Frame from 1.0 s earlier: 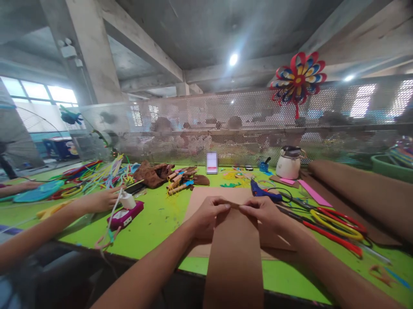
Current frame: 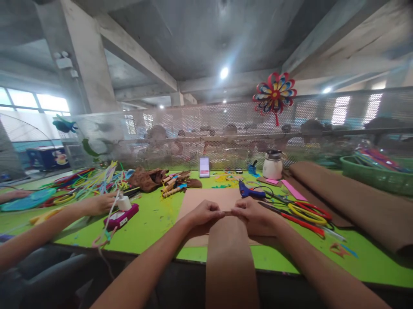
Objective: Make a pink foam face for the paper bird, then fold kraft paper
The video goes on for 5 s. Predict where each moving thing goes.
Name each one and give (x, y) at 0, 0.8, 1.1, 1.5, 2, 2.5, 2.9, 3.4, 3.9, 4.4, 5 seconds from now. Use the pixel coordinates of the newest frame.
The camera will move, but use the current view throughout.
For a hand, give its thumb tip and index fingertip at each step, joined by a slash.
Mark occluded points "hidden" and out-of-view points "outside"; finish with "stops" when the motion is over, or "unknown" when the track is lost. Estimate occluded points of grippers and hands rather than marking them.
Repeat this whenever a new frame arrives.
long brown kraft paper strip: (230, 261) (229, 243) (241, 243) (268, 265) (309, 233) (260, 282) (231, 259) (229, 257) (229, 259) (229, 257) (226, 256)
left hand: (226, 214)/(218, 220) (225, 222)/(225, 227) (221, 206)/(224, 208) (225, 216)/(226, 218) (225, 215)/(226, 218) (226, 218)/(226, 218) (221, 220)/(224, 221) (222, 219)/(224, 221) (223, 219)/(222, 219) (222, 220)/(221, 221) (215, 225)/(215, 225)
right hand: (231, 212)/(243, 219) (230, 222)/(229, 222) (230, 213)/(232, 219) (228, 213)/(230, 219) (229, 213)/(229, 214) (230, 217)/(230, 221) (229, 215)/(230, 222) (229, 217)/(229, 222) (231, 217)/(232, 222) (234, 217)/(234, 222) (237, 225)/(236, 225)

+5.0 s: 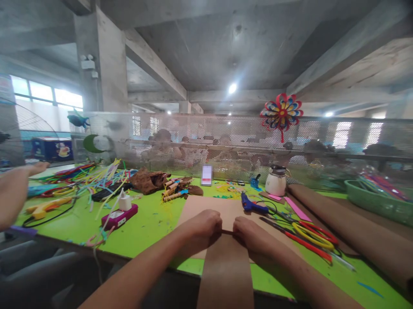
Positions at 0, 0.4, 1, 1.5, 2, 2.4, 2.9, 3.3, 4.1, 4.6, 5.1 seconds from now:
long brown kraft paper strip: (226, 272) (226, 280) (226, 285) (230, 277) (226, 271) (230, 275) (232, 278) (235, 276) (232, 277) (242, 275) (242, 272)
left hand: (216, 236)/(217, 237) (217, 236)/(218, 239) (217, 234)/(220, 237) (231, 228)/(226, 235) (232, 225)/(231, 229) (231, 225)/(230, 232) (231, 231)/(232, 235) (231, 230)/(229, 234) (228, 230)/(222, 234) (227, 224)/(222, 229) (226, 222)/(219, 227)
right hand: (239, 238)/(238, 238) (241, 241)/(241, 239) (238, 239)/(238, 239) (242, 239)/(239, 238) (230, 222)/(238, 234) (232, 227)/(237, 236) (231, 229)/(238, 237) (232, 227)/(241, 237) (239, 231)/(244, 238) (242, 221)/(249, 227) (244, 216)/(251, 224)

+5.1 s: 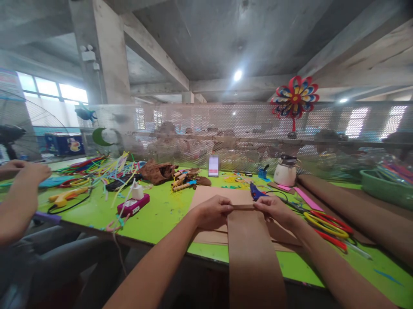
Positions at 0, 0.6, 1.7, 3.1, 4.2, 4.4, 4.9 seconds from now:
long brown kraft paper strip: (253, 257) (260, 256) (244, 262) (243, 272) (244, 286) (245, 281) (247, 287)
left hand: (236, 210)/(229, 215) (241, 219)/(242, 221) (237, 217)/(238, 219) (234, 218)/(232, 218) (233, 216)/(229, 219) (237, 220)/(232, 219) (237, 218)/(233, 220)
right hand: (254, 205)/(261, 212) (253, 221)/(246, 215) (241, 218)/(242, 221) (241, 217)/(242, 221) (248, 220)/(249, 226) stops

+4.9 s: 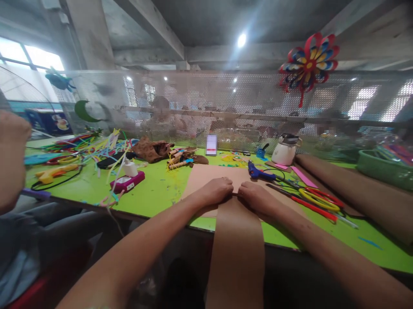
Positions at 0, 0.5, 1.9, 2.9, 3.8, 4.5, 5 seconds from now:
long brown kraft paper strip: (238, 251) (241, 258) (245, 252) (239, 243) (248, 241) (240, 240) (233, 240)
left hand: (232, 194)/(228, 196) (225, 192)/(228, 196) (223, 192)/(224, 194) (232, 192)/(233, 193) (233, 189)/(232, 196) (233, 193)/(234, 195) (231, 195)/(234, 197)

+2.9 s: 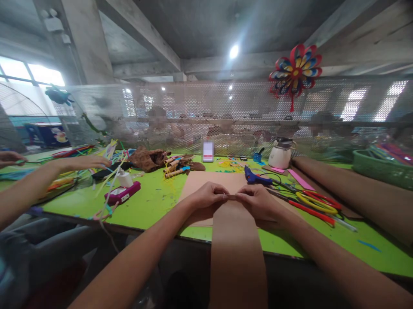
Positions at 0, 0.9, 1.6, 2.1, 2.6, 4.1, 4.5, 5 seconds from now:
long brown kraft paper strip: (237, 254) (246, 251) (238, 250) (231, 251) (241, 250) (242, 239) (244, 246) (245, 252)
left hand: (228, 199)/(230, 200) (229, 196)/(229, 203) (229, 200)/(231, 202) (227, 202)/(231, 205) (221, 202)/(221, 206) (234, 204)/(235, 211) (221, 180)/(224, 186) (225, 202)/(226, 204)
right hand: (237, 195)/(238, 202) (236, 198)/(234, 201) (234, 201)/(236, 205) (236, 202)/(238, 207) (237, 201)/(244, 210) (240, 202)/(238, 205) (236, 197)/(238, 204) (234, 204)/(236, 208)

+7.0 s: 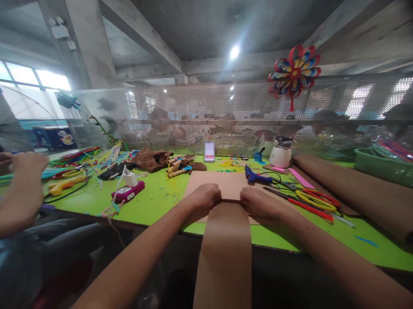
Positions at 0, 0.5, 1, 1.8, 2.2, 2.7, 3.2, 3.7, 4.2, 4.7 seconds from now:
long brown kraft paper strip: (226, 254) (225, 254) (222, 253) (225, 251) (228, 244) (236, 241) (249, 237) (249, 240) (250, 239) (247, 238)
left hand: (217, 201)/(220, 204) (216, 198)/(218, 200) (218, 197)/(217, 199) (217, 195)/(220, 197) (231, 191)/(222, 199) (234, 195)/(228, 202) (237, 193)/(233, 199) stops
right hand: (244, 204)/(245, 206) (241, 201)/(242, 204) (240, 200)/(241, 203) (240, 205)/(240, 207) (244, 203)/(240, 201) (240, 194)/(234, 189) (239, 188)/(242, 196) (239, 192)/(236, 194) (239, 189)/(239, 195) (240, 186)/(240, 196)

